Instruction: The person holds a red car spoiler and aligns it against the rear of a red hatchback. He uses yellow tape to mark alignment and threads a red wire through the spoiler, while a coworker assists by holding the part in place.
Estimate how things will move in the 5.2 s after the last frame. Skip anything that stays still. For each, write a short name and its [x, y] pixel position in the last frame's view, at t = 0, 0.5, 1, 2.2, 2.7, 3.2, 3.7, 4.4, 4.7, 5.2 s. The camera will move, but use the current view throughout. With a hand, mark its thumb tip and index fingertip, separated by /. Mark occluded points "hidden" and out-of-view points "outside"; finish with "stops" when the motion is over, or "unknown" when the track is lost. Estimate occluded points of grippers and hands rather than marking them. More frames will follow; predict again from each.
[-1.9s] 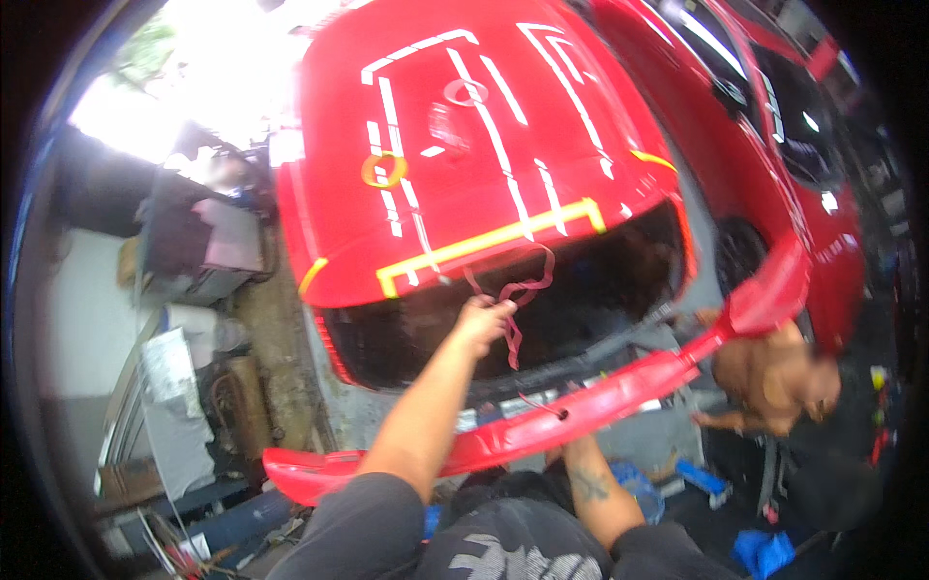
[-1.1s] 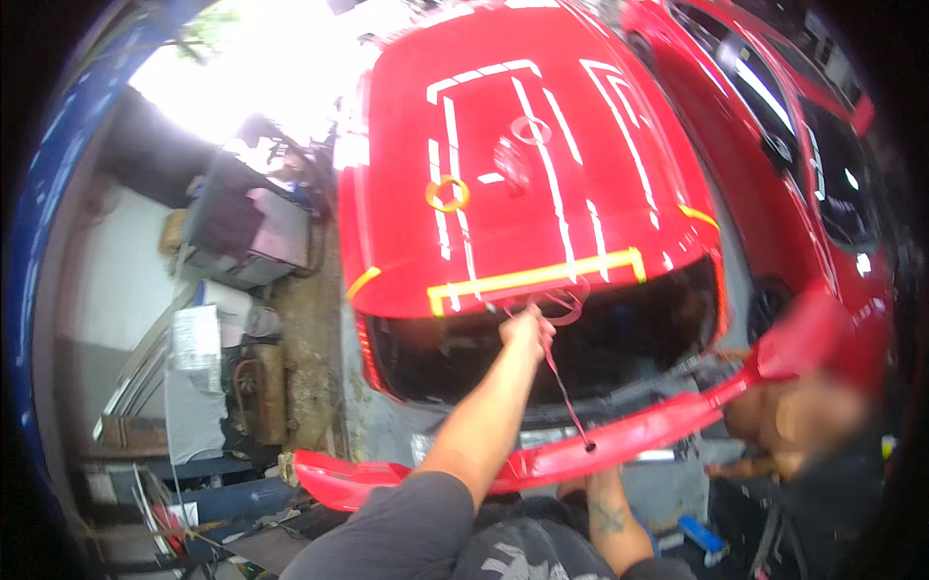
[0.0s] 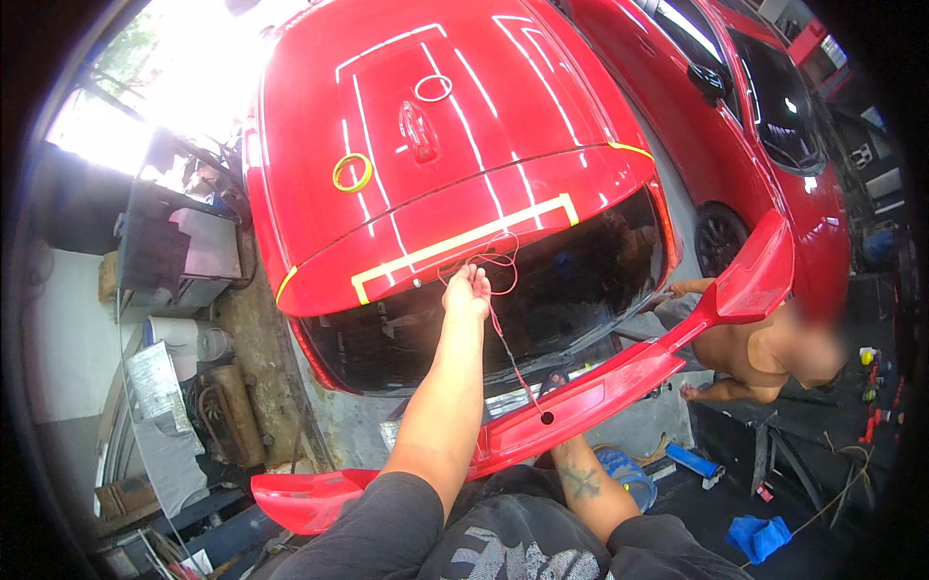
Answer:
red car spoiler: [540, 425] [558, 466] [550, 504] [534, 538] [532, 537] [537, 544] [535, 548] [519, 566] stops
red wire: [493, 275] [514, 320] [514, 320] [601, 358] [596, 405] [580, 413] [607, 413] [585, 363] [542, 376] [573, 391]
left hand: [462, 265]/[470, 265] [456, 300]/[447, 315] [539, 416]/[558, 420] [555, 511]/[560, 493] [553, 510]/[557, 493] [559, 518]/[563, 501] [552, 517]/[557, 501] [567, 499]/[593, 496] [559, 473]/[562, 484] [549, 467]/[553, 478]
right hand: [587, 383]/[568, 369] [594, 406]/[577, 392] [598, 472]/[588, 456] [662, 536]/[639, 536] outside outside outside/[667, 578] [614, 448]/[614, 448] [588, 446]/[611, 437] [602, 468]/[595, 473]

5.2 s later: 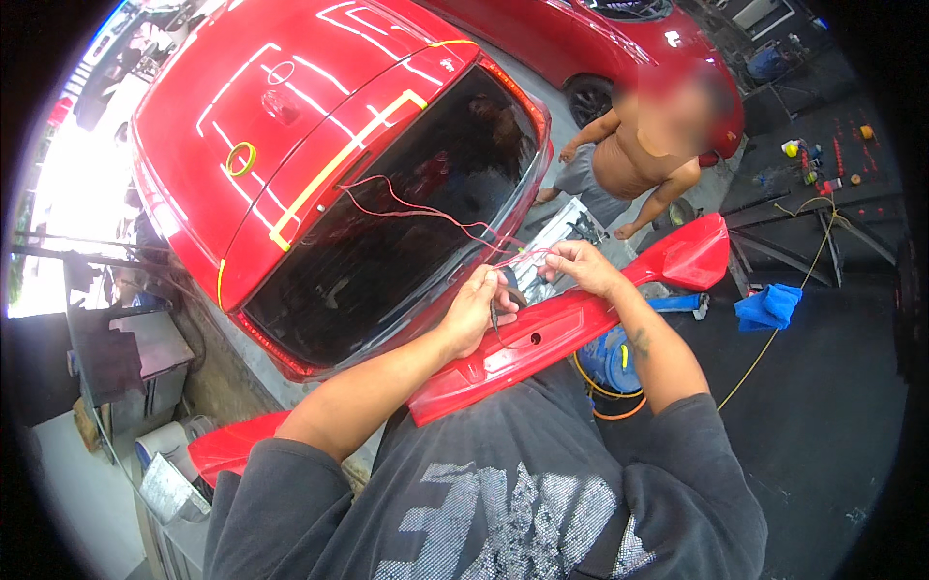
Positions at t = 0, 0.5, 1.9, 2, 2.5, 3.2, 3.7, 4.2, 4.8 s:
red car spoiler: [517, 352] [517, 352] [517, 352] [517, 352] [517, 352] [517, 352] [517, 352] [517, 352] [492, 329]
red wire: [501, 248] [482, 268] [501, 260] [500, 263] [462, 264] [474, 254] [467, 253] [462, 260] [456, 244]
left hand: [492, 272]/[504, 284] [504, 287]/[514, 284] [508, 286]/[517, 294] [500, 286]/[511, 294] [465, 286]/[475, 290] [482, 285]/[493, 295] [477, 289]/[485, 287] [468, 281]/[475, 291] [460, 266]/[465, 278]
right hand: [543, 255]/[544, 269] [515, 253]/[502, 268] [470, 278]/[479, 299] [466, 292]/[471, 307] [480, 253]/[478, 236] [474, 253]/[474, 253] [470, 249]/[463, 240] [491, 289]/[504, 301] [544, 324]/[511, 296]

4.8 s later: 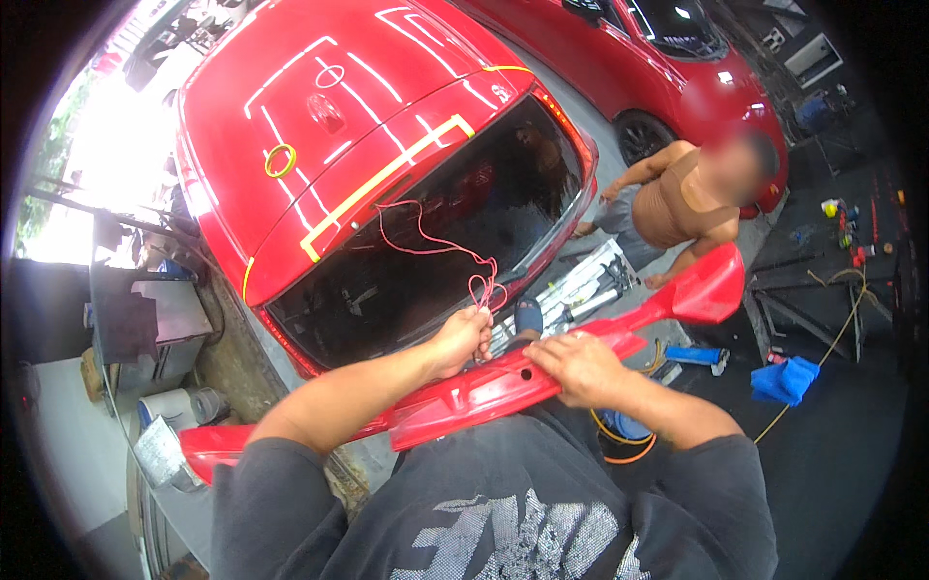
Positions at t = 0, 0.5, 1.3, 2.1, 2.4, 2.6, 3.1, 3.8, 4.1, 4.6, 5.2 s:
red car spoiler: [507, 387] [525, 394] [529, 286] [499, 259] [502, 259] [504, 262] [479, 240] stops
red wire: [486, 287] [508, 270] [457, 203] [426, 210] [428, 213] [437, 217] [432, 222] [440, 220] [444, 214] [444, 210] [437, 205]
left hand: [487, 309]/[490, 322] [511, 306]/[514, 323] [470, 222]/[475, 232] [438, 222]/[447, 223] [438, 221]/[449, 225] [447, 228]/[456, 226] [448, 230]/[453, 234] [447, 222]/[460, 224] [451, 221]/[459, 230] [444, 212]/[456, 219] [447, 222]/[461, 223]
right hand: [559, 382]/[531, 352] [572, 392]/[538, 357] [569, 279]/[543, 257] [542, 251]/[514, 234] [548, 255]/[518, 233] [548, 257]/[521, 238] [476, 195]/[447, 176] [441, 216]/[441, 216] [445, 203]/[441, 208] [443, 202]/[435, 207] [455, 219]/[455, 208]

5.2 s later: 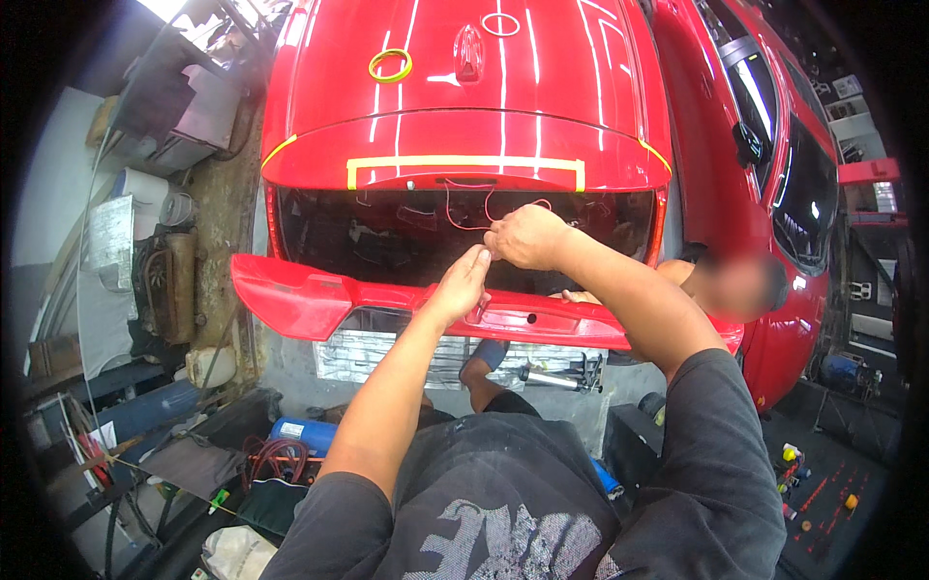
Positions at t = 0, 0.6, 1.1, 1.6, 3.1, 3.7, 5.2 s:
red wire: [488, 231] [470, 229] [478, 214] [460, 230] [462, 214] [457, 218] [455, 205]
left hand: [484, 253]/[494, 262] [464, 238]/[472, 252] [471, 218]/[487, 215] [446, 220]/[459, 224] [462, 212]/[471, 219] [456, 210]/[469, 213] [472, 213]/[469, 205]
right hand: [493, 256]/[500, 245] [515, 223]/[508, 213] [486, 240]/[490, 237] [493, 253]/[494, 242] [493, 213]/[487, 208] [494, 218]/[494, 211] [446, 177]/[459, 196]

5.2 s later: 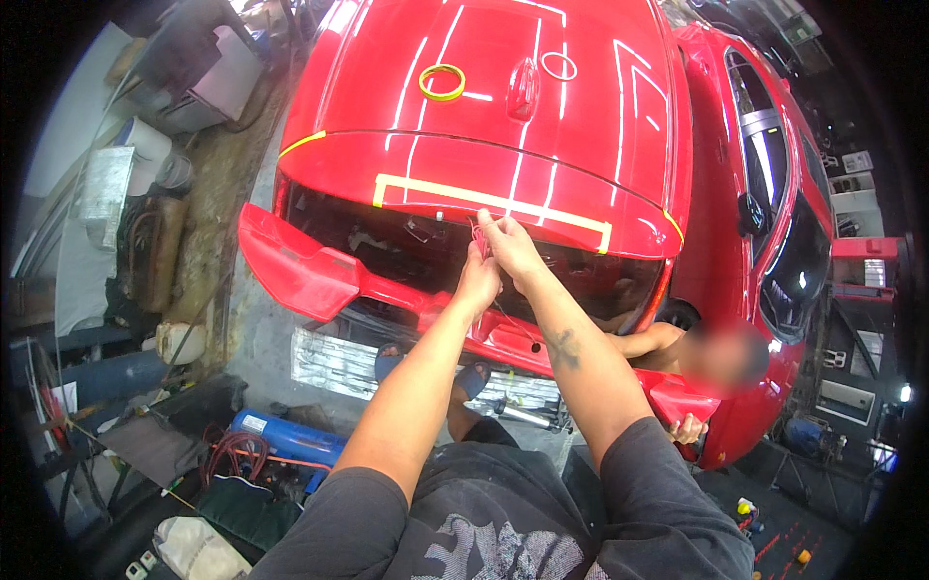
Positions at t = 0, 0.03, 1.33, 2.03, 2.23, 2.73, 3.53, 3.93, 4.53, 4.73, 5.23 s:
red wire: [482, 242] [486, 242] [483, 245] [478, 243] [491, 262] [481, 247] [474, 247] stops
yellow tape roll: [441, 83] [441, 83] [441, 83] [441, 83] [441, 83] [440, 82] [534, 262] [517, 260] [510, 269] [503, 269] [502, 263]
left hand: [497, 254]/[493, 244] [499, 253]/[494, 243] [484, 251]/[496, 258] [485, 245]/[499, 251] [491, 247]/[503, 251] [486, 259]/[497, 268] [483, 253]/[494, 261] [485, 253]/[493, 259] [484, 259]/[487, 265] [488, 261]/[489, 269] [483, 259]/[484, 263]
right hand: [482, 213]/[488, 235] [480, 215]/[490, 236] [484, 226]/[472, 246] [480, 230]/[477, 254] [481, 230]/[484, 256] [450, 104]/[444, 83] [564, 262]/[534, 282] [548, 258]/[521, 276] [530, 268]/[527, 257] [512, 267]/[515, 258] [494, 250]/[502, 250]

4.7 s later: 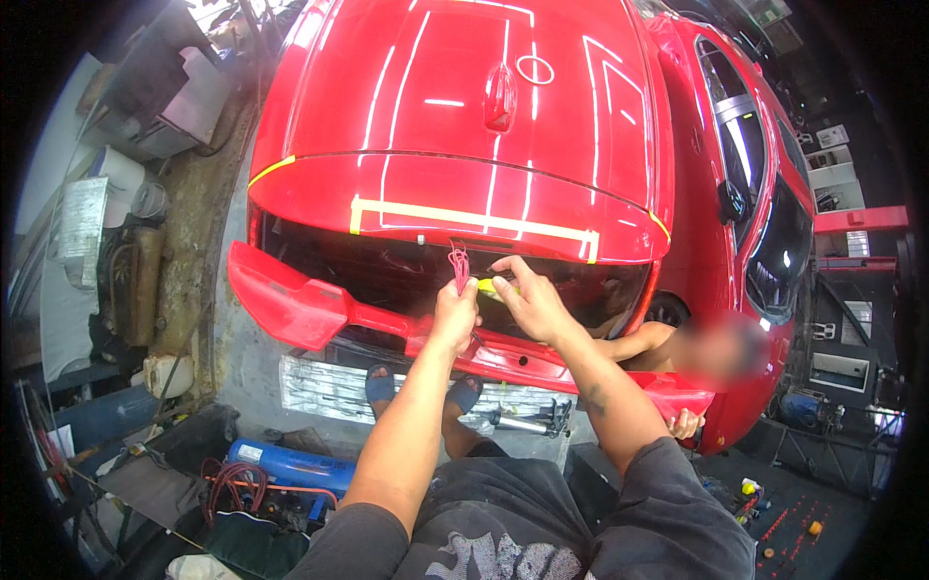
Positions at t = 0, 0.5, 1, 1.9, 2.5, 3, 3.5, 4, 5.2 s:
red wire: [460, 270] [457, 270] [460, 263] [464, 284] [469, 304] [468, 292] [466, 281] [470, 284] [463, 280]
yellow tape roll: [492, 287] [489, 282] [452, 270] [433, 276] [419, 261] [480, 273] [487, 277] [416, 269] [470, 297]
left hand: [474, 278]/[476, 286] [470, 277]/[470, 280] [449, 270]/[468, 283] [453, 270]/[462, 274] [454, 276]/[460, 283] [467, 276]/[480, 277] [457, 274]/[462, 281] [457, 274]/[466, 267] [454, 265]/[458, 266]
right hand: [501, 284]/[502, 274] [481, 269]/[489, 267] [461, 275]/[477, 269] [466, 270]/[468, 264] [431, 279]/[427, 226] [473, 273]/[491, 283] [479, 275]/[493, 281] [467, 274]/[473, 261] [464, 263]/[479, 279]

